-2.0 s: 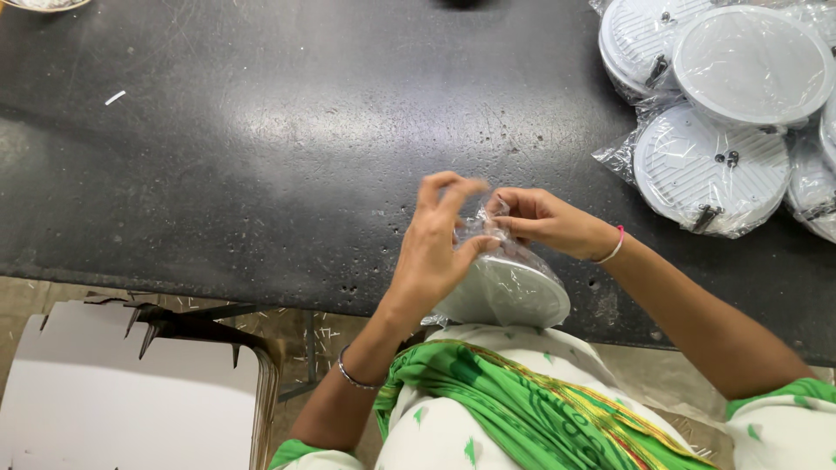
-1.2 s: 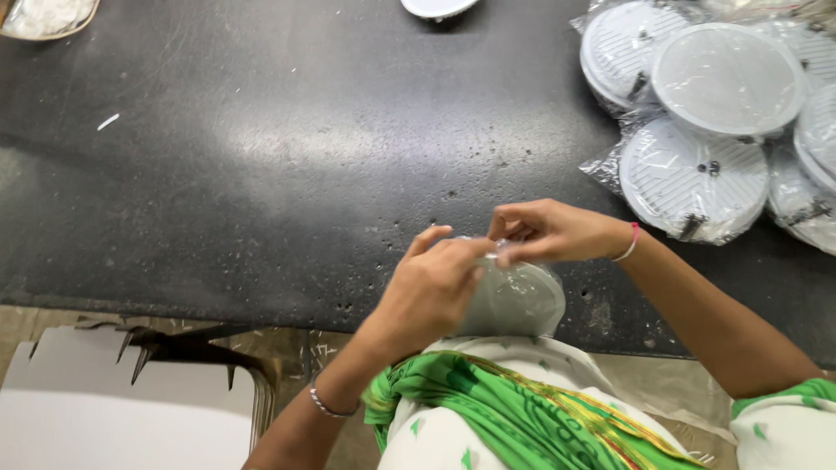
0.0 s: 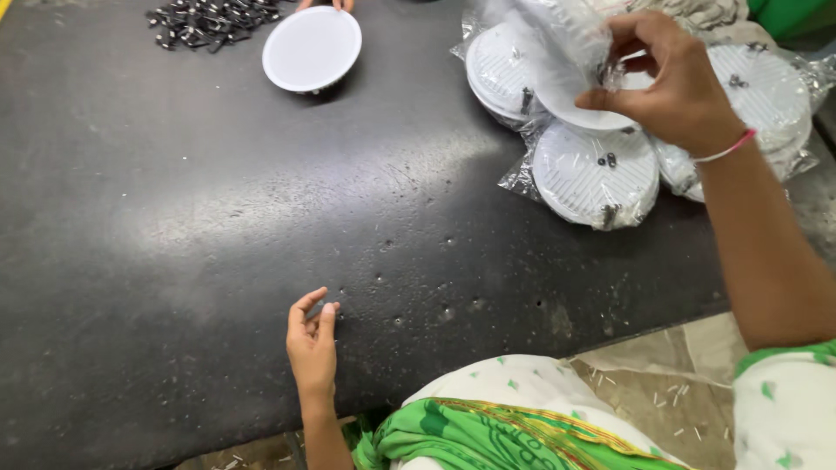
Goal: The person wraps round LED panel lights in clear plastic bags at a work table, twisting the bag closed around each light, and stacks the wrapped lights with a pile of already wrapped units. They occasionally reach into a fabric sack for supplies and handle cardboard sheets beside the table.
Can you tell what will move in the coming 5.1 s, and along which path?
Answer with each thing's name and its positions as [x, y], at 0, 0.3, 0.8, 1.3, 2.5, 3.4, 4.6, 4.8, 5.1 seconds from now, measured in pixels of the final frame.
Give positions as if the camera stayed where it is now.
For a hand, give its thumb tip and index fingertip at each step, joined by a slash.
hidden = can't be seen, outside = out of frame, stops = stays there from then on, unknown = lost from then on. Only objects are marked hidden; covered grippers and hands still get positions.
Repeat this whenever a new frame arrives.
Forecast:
round LED light wrapped in clear plastic: [572, 59] [607, 72] [585, 84] stops
round white LED panel light: [312, 50] [312, 50] [312, 50] [334, 81] [429, 238] stops
white fabric sack: [679, 352] [679, 352] [679, 352] [679, 352] [679, 352] [679, 352] [679, 352] [679, 352] [686, 328]
left hand: [329, 308]/[322, 291] [321, 303]/[312, 291] [294, 344]/[287, 333] [254, 377]/[248, 364] [388, 252]/[383, 235] [381, 252]/[381, 234] [382, 282]/[361, 265] [591, 349]/[594, 341] [687, 391]/[699, 369]
right hand: [585, 105]/[603, 45] [601, 129]/[603, 97] [400, 123]/[391, 102] [361, 120]/[342, 97] [449, 207]/[462, 166] [410, 297]/[409, 243] [613, 393]/[590, 390] [671, 364]/[700, 340] [642, 401]/[659, 369]

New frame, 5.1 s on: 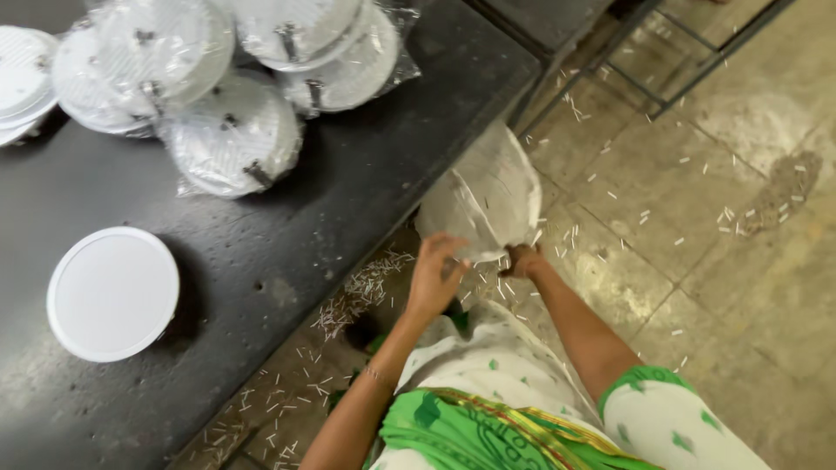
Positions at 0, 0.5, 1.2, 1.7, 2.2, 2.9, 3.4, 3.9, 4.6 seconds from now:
clear plastic bag: hidden hidden hidden hidden [587, 115] [123, 303] [1, 410] outside outside
white fabric sack: [483, 198] [484, 248] [635, 273] [521, 195] [504, 202] [504, 202] hidden hidden hidden
left hand: [468, 262]/[466, 239] [458, 228]/[454, 196] [517, 252]/[532, 190] [487, 230]/[470, 191] [485, 199]/[441, 168] [33, 370]/[55, 345] outside outside [23, 414]/[32, 411]
right hand: [490, 278]/[498, 240] [532, 326]/[535, 312] [557, 228]/[565, 216] [547, 183]/[538, 173] [611, 136]/[612, 131] [218, 285]/[197, 272] [85, 318]/[65, 321] outside [47, 361]/[6, 370]

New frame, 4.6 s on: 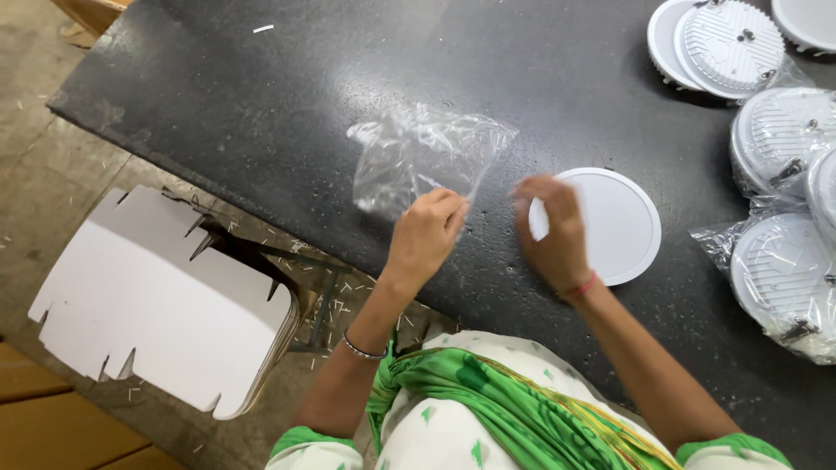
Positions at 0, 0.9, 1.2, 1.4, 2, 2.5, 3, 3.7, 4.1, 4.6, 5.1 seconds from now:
round white LED panel light: [597, 226] [597, 226] [597, 226] [597, 226] [597, 226] [597, 226] [592, 226] [632, 274] [570, 297] [549, 281] [527, 239]
clear plastic bag: [425, 157] [424, 198] [468, 229] [489, 244] [429, 227] [423, 234] [428, 255] [422, 244] [442, 229] [468, 221] [491, 197]
left hand: [468, 206]/[464, 205] [509, 241]/[504, 230] [541, 323]/[541, 294] [384, 205]/[346, 197] [331, 195]/[316, 193] [443, 212]/[431, 174] [492, 339]/[488, 247] [503, 241]/[498, 223] [538, 232]/[532, 202] [585, 251]/[583, 221] [578, 239]/[580, 210]
right hand: [514, 205]/[514, 189] [461, 246]/[439, 216] [434, 186]/[438, 147] [437, 195]/[440, 154] [437, 252]/[443, 201] [457, 279]/[454, 244] [554, 283]/[564, 236] [730, 279]/[711, 275] [641, 316]/[619, 308] [610, 310]/[593, 297] [579, 267]/[562, 253]

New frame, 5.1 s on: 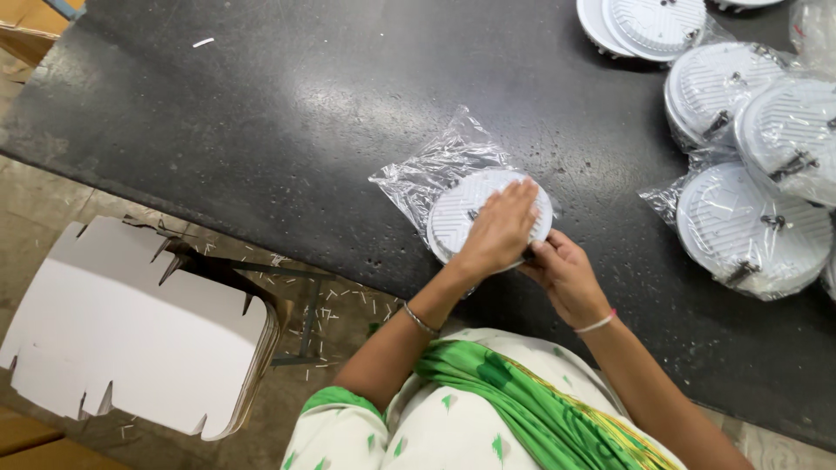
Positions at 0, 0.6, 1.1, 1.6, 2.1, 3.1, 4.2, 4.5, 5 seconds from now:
round white LED panel light: [489, 219] [452, 176] [500, 199] [515, 271] [523, 278] [517, 281] [618, 181] stops
clear plastic bag: [451, 183] [453, 183] [516, 188] [520, 257] [526, 263] [521, 273] [620, 187] [610, 184] [610, 184]
round white LED panel light: [654, 21] [654, 21] [654, 21] [654, 21] [654, 21] [654, 21] [654, 21] [648, 13] [601, 20]
round white LED panel light: [600, 22] [600, 22] [600, 22] [600, 22] [600, 22] [600, 22] [600, 22] [596, 13] [570, 28]
left hand: [538, 213]/[537, 185] [444, 256]/[456, 190] [487, 196]/[486, 187] [502, 215]/[496, 210] [516, 210]/[515, 190] [483, 235]/[506, 233] [548, 212]/[538, 173] [482, 239]/[473, 213] [383, 228]/[379, 210]
right hand: [541, 240]/[525, 229] [498, 200]/[490, 189] [643, 151]/[647, 129] [546, 240]/[524, 231] [526, 230]/[518, 230] [519, 232]/[508, 241] [618, 112]/[615, 106] [626, 43]/[625, 37] [600, 64]/[607, 49]

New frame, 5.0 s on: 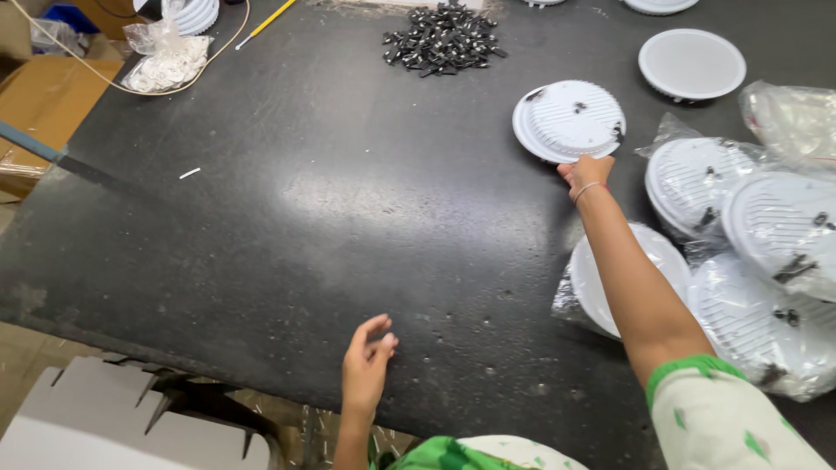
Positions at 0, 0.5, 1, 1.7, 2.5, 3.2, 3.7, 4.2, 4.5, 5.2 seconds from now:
round white LED panel light: [576, 119] [397, 287] [511, 189] [483, 228] stops
round white LED panel light: [549, 128] [374, 287] [374, 305] [372, 301] [336, 294] stops
left hand: [389, 339]/[383, 318] [348, 303]/[355, 293] [344, 323]/[346, 304] [305, 316]/[343, 303] [316, 275]/[310, 253] [434, 234]/[446, 225] [446, 239]/[447, 221] [435, 238]/[414, 219] [553, 342]/[517, 287] outside
right hand: [579, 151]/[583, 137] [462, 296]/[455, 294] [577, 195]/[577, 193] [353, 378]/[339, 331] [465, 337]/[485, 289] [444, 259]/[443, 221] [485, 209]/[520, 179] [485, 324]/[530, 295] [654, 445]/[724, 424] outside

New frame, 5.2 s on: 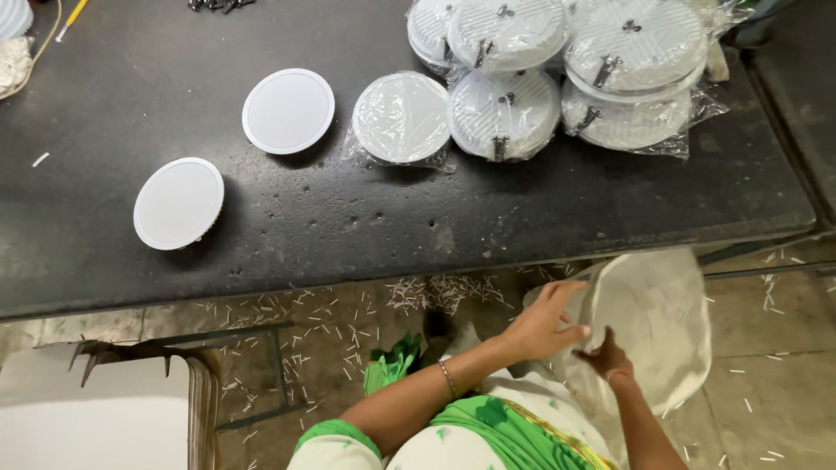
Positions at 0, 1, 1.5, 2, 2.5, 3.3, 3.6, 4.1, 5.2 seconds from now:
white fabric sack: [647, 333] [637, 385] [731, 371] [662, 341] [634, 366] [642, 302] stops
clear plastic bag: hidden hidden hidden hidden [662, 335] [670, 293] [718, 300] [769, 353] [568, 115]
clear plastic bag: hidden hidden hidden hidden hidden hidden hidden outside [821, 106]
left hand: [585, 336]/[580, 285] [564, 345]/[613, 333] [672, 401]/[771, 364] [652, 338]/[643, 262] [611, 347]/[599, 290] [614, 312]/[614, 295] [612, 300]/[622, 288] [688, 329]/[717, 235] [546, 138]/[534, 138]
right hand: [570, 342]/[585, 326] [592, 400]/[585, 403] [666, 344]/[695, 339] [657, 327]/[691, 297] [660, 322]/[685, 316] [692, 299]/[705, 276] [773, 314]/[820, 312] [835, 375]/[834, 384] [743, 49]/[751, 92]

